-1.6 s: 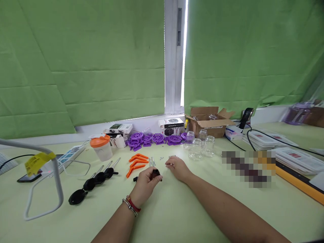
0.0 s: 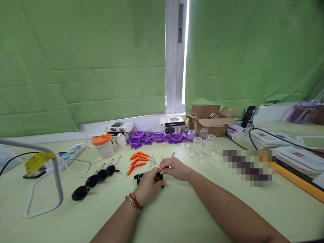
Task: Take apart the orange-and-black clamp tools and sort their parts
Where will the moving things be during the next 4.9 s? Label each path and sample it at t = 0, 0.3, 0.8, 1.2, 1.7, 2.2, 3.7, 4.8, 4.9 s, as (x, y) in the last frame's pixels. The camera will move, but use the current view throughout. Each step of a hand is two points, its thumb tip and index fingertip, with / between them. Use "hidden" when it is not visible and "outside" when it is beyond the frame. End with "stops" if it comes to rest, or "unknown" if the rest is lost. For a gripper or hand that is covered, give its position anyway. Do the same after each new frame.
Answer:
black plastic handle piece: (160, 178) (160, 177) (161, 177) (160, 178) (161, 177) (161, 177) (160, 179) (154, 179) (152, 180)
short silver metal insert: (173, 155) (173, 155) (173, 155) (171, 157) (168, 161) (162, 167) hidden hidden hidden
left hand: (164, 182)/(163, 177) (165, 182)/(163, 178) (166, 182)/(163, 178) (166, 182)/(163, 177) (166, 182)/(163, 177) (165, 182)/(164, 177) (164, 183)/(162, 178) (151, 194)/(152, 171) (150, 193)/(151, 173)
right hand: (160, 173)/(159, 172) (161, 174)/(158, 173) (179, 156)/(174, 150) (175, 158)/(170, 158) (167, 159)/(166, 156) (162, 169)/(162, 166) (161, 177)/(162, 174) (152, 172)/(154, 171) (150, 173)/(152, 171)

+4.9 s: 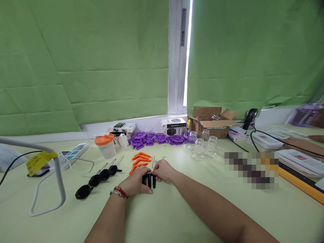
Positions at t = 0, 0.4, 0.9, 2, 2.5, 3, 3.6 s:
left hand: (152, 194)/(154, 173) (151, 191)/(153, 176) (150, 191)/(153, 176) (150, 191)/(152, 176) (150, 191)/(151, 175) (151, 194)/(151, 173) (141, 169)/(139, 165)
right hand: (152, 174)/(154, 172) (152, 174)/(153, 172) (150, 174)/(153, 172) (150, 172)/(153, 172) (155, 175)/(154, 174) (167, 180)/(168, 167) (171, 175)/(173, 163)

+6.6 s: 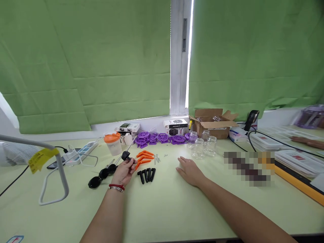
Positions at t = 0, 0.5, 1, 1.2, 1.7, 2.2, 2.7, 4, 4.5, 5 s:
black clamp body with metal rod: (126, 156) (127, 154) (133, 155) (138, 155) (148, 159) (148, 159) (151, 160) (154, 167) stops
orange bent lever: (145, 152) (145, 152) (164, 152) (169, 151) (168, 152) (166, 153) (162, 157) (160, 163) (160, 164) (160, 166)
left hand: (135, 159)/(134, 160) (137, 158)/(135, 161) (141, 160)/(139, 164) (145, 163)/(142, 167) (153, 167)/(150, 171) (153, 167)/(150, 171) (155, 169)/(152, 174) (159, 171)/(158, 160) (158, 173)/(161, 161) (161, 175)/(160, 162)
right hand: (177, 168)/(177, 160) (147, 162)/(148, 163) (169, 157)/(169, 158) (173, 158)/(175, 159) (171, 159)/(176, 160) (169, 160)/(174, 161) (167, 166)/(167, 156) (166, 170)/(165, 164) (166, 173)/(164, 166) (165, 173)/(164, 167)

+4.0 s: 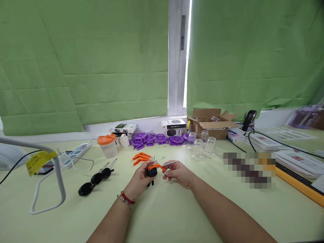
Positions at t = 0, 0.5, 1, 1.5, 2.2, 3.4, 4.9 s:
black clamp body with metal rod: (152, 172) (153, 173) (154, 174) (154, 174) (138, 162) (138, 162) (155, 175)
orange bent lever: (157, 166) (158, 168) (157, 169) (157, 169) (135, 160) (135, 160) (159, 172)
left hand: (157, 176)/(156, 163) (156, 178)/(159, 164) (159, 180)/(158, 166) (158, 178)/(160, 166) (140, 161)/(139, 155) (140, 160)/(139, 156) (159, 178)/(162, 168)
right hand: (165, 174)/(163, 167) (164, 177)/(162, 169) (163, 177)/(162, 170) (163, 178)/(161, 171) (157, 158)/(155, 158) (156, 156)/(156, 156) (153, 159)/(152, 160)

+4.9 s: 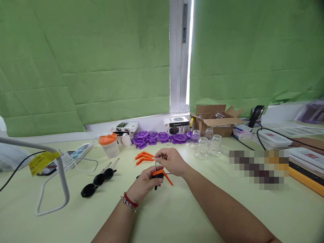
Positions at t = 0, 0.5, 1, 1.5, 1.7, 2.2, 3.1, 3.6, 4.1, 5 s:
black clamp body with metal rod: (158, 176) (158, 175) (157, 175) (141, 162) (138, 163) (137, 161) (147, 161) (153, 164) stops
orange bent lever: (163, 173) (164, 173) (165, 176) (142, 156) (138, 157) (135, 158) (144, 158) (149, 161) hidden hidden
black plastic handle piece: (153, 179) (153, 179) (153, 179) (153, 179) (153, 179) (154, 176) (166, 172) (166, 171) stops
left hand: (163, 179)/(165, 169) (161, 175)/(163, 168) (160, 173)/(161, 168) (141, 158)/(141, 156) (138, 157)/(137, 156) (140, 159)/(138, 155) (148, 161)/(146, 155) (153, 164)/(152, 159) (156, 165)/(156, 161) (157, 165)/(159, 162)
right hand: (156, 159)/(155, 160) (156, 162)/(157, 162) (155, 167)/(152, 173) (163, 152)/(161, 152) (160, 168)/(158, 168) (156, 181)/(155, 182) (168, 176)/(165, 174) (165, 175)/(165, 172) (167, 171)/(166, 169) (165, 171)/(165, 169)

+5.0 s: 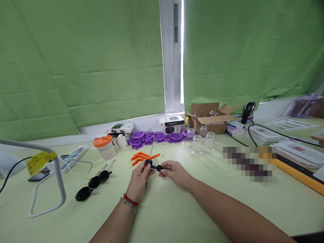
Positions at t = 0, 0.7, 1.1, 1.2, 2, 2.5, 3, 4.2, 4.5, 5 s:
left hand: (151, 165)/(153, 162) (149, 164)/(150, 158) (150, 165)/(151, 159) (150, 165)/(151, 159) (150, 165)/(150, 159) (150, 165)/(149, 158) (152, 167)/(148, 158) (153, 169)/(145, 157) (153, 169)/(146, 158) (154, 168)/(149, 158)

